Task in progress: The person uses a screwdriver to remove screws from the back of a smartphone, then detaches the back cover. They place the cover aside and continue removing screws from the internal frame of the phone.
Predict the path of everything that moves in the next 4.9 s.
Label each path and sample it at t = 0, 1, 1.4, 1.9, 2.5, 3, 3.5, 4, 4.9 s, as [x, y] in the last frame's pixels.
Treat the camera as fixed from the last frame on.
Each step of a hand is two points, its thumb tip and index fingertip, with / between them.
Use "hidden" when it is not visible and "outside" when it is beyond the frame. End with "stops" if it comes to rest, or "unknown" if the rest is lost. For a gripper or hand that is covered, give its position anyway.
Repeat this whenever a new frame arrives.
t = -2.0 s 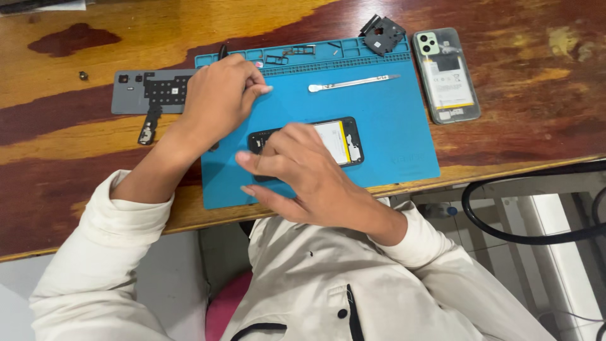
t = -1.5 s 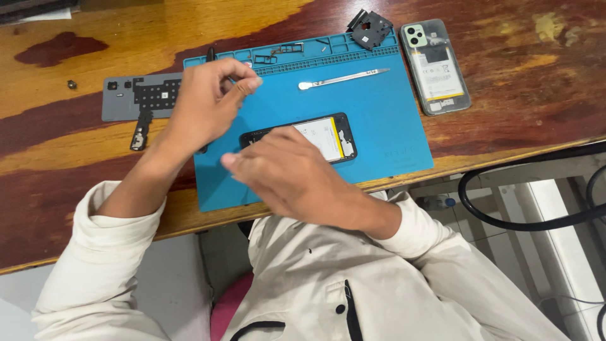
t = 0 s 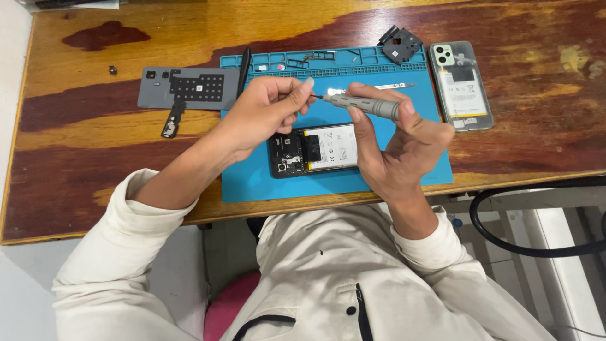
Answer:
silver precision screwdriver: [367, 105] [438, 86] [427, 96] [403, 110] [412, 121] [423, 114] [385, 122] [381, 116] [395, 52]
left hand: [310, 84]/[312, 107] [349, 165]/[367, 137] [344, 157]/[360, 120] [327, 163]/[336, 135] [328, 164]/[336, 140] [330, 164]/[340, 137] [234, 47]/[229, 33] [263, 83]/[254, 63] [235, 79]/[221, 63]
right hand: [352, 108]/[400, 105] [391, 110]/[422, 79] [377, 124]/[392, 95] [381, 127]/[389, 99] [385, 124]/[396, 113] [371, 121]/[401, 100] [371, 120]/[399, 102] [372, 124]/[384, 93] [387, 69]/[381, 43]

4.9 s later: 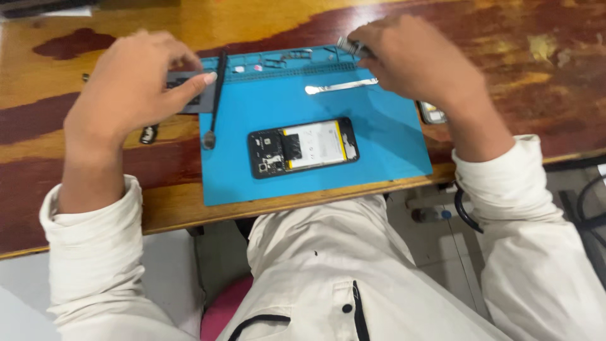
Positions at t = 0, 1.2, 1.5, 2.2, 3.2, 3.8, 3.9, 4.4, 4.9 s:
silver precision screwdriver: [352, 46] [354, 61] stops
black phone back cover: [180, 91] [180, 91] [180, 91] [171, 93] [300, 99] [306, 122] [309, 130] [304, 146] [303, 144]
black cleaning brush: [217, 99] [301, 94] [279, 79] [290, 115] stops
left hand: [209, 81]/[194, 66] [280, 106]/[270, 97] [260, 88]/[253, 80] [197, 117]/[194, 63] [276, 148]/[279, 71] [246, 172]/[240, 115] [253, 183]/[246, 121] [259, 191]/[253, 123] [262, 184]/[259, 127]
right hand: [360, 65]/[352, 40] [325, 102]/[310, 79] [332, 92]/[333, 72] [341, 88]/[335, 71] [335, 135]/[308, 69] [354, 148]/[325, 90] [355, 152]/[326, 99] [350, 166]/[326, 116] [350, 165]/[327, 116]

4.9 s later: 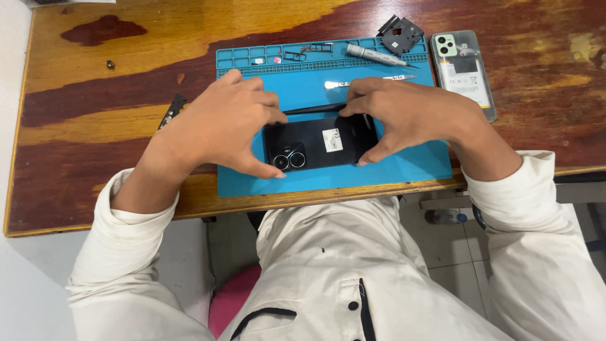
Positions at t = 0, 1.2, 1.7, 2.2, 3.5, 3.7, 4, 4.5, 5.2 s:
black smartphone body: [320, 147] [343, 143] [337, 149] [364, 124] [276, 72] [286, 66] [306, 64] [319, 50] [309, 65]
black phone back cover: [320, 142] [336, 141] [332, 145] [351, 122] [273, 69] [283, 63] [305, 60] [318, 48] [308, 59]
left hand: [277, 179]/[276, 121] [306, 181]/[315, 121] [311, 183]/[298, 121] [312, 129]/[302, 90] [255, 85]/[297, 25] [258, 60]/[300, 14] [242, 12]/[279, 18] [243, 17]/[276, 13] [271, 43]/[276, 27]
right hand: [367, 164]/[345, 113] [354, 171]/[330, 120] [347, 177]/[329, 118] [357, 161]/[351, 119] [315, 96]/[309, 109] [328, 76]/[318, 90] [346, 40]/[341, 54] [370, 22]/[353, 42] [328, 106]/[328, 20]

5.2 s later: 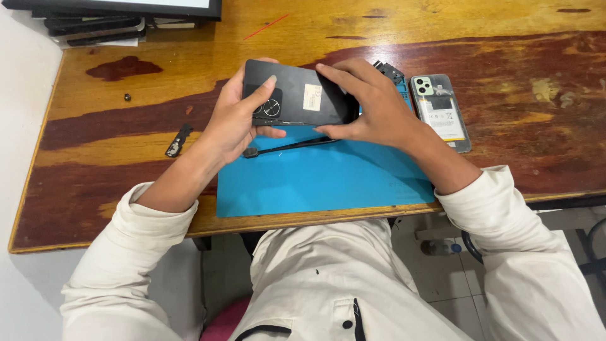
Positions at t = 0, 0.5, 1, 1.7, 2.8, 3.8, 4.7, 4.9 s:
black smartphone body: [299, 99] [295, 94] [286, 91] [222, 82] [263, 111] [268, 129] [269, 125] [271, 124]
black phone back cover: [299, 95] [297, 88] [289, 85] [226, 78] [313, 65] [290, 99] [296, 95] [296, 98]
black cleaning brush: [292, 146] [292, 146] [292, 146] [287, 143] [363, 60] [334, 75] [346, 69] [341, 70]
left hand: [270, 82]/[275, 69] [280, 111]/[275, 51] [258, 82]/[269, 44] [232, 84]/[226, 39] [218, 59]/[278, 72] [237, 67]/[272, 73] [244, 73]/[260, 74] [243, 73]/[261, 72]
right hand: [319, 134]/[318, 65] [320, 137]/[314, 75] [306, 144]/[305, 77] [308, 146]/[307, 136] [337, 83]/[338, 87] [314, 107]/[313, 101] [321, 99]/[322, 96] [319, 99]/[320, 95]

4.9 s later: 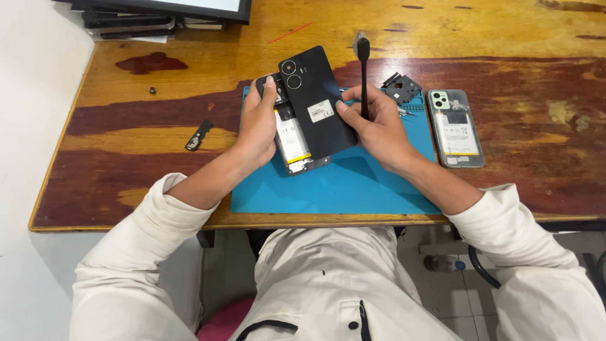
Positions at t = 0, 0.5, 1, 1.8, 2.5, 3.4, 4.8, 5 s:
black smartphone body: [291, 125] [293, 126] [295, 129] [306, 112] [349, 117] [501, 124] [466, 133] [466, 133]
black phone back cover: [317, 102] [317, 103] [312, 108] [309, 108] [350, 115] [502, 121] [466, 131] [466, 131]
black cleaning brush: [364, 78] [359, 81] [339, 90] [326, 109] [367, 141] [502, 128] [456, 126] [352, 145]
left hand: [269, 74]/[285, 75] [278, 80]/[288, 72] [263, 71]/[307, 73] [271, 75]/[280, 49] [294, 102]/[300, 59] [295, 138]/[294, 127] [280, 136]/[282, 129] [263, 120]/[264, 97]
right hand: [340, 105]/[341, 101] [339, 105]/[340, 103] [332, 117]/[336, 112] [326, 120]/[325, 108] [361, 165]/[372, 114] [484, 145]/[524, 138] [460, 132]/[467, 127] [376, 160]/[372, 148]

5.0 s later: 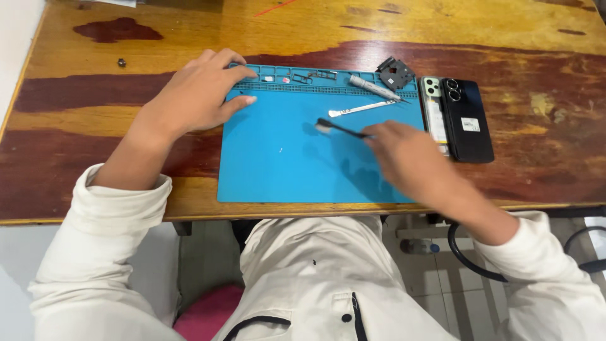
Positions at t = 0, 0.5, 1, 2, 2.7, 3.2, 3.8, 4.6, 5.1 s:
black smartphone body: [467, 122] [467, 122] [467, 122] [473, 119] [495, 112] [509, 120] stops
black phone back cover: [468, 120] [468, 120] [468, 120] [474, 117] [496, 110] [509, 118] stops
black cleaning brush: [350, 132] [322, 129] [292, 157] [451, 103] [491, 101] [480, 77] [439, 66] [311, 56] [375, 11]
smartphone with exposed white battery: [435, 117] [435, 117] [435, 117] [435, 117] [435, 117] [435, 117] [448, 118] [313, 113] [310, 110]
clear back cover with green camera surround: [435, 114] [435, 114] [435, 114] [435, 114] [435, 114] [435, 114] [448, 114] [313, 106] [328, 94]
left hand: [253, 102]/[254, 75] [245, 108]/[247, 80] [234, 92]/[248, 64] [249, 97]/[251, 69] [249, 100]/[246, 73] [248, 103]/[247, 74] [247, 104]/[249, 77] [290, 69]/[339, 86] [300, 83]/[332, 94]
right hand: [373, 147]/[369, 135] [337, 158]/[327, 141] [323, 173]/[309, 154] [448, 128]/[489, 126] [471, 119]/[507, 107] [451, 123]/[481, 75] [445, 139]/[460, 59] [303, 84]/[322, 68] [348, 50]/[358, 54]

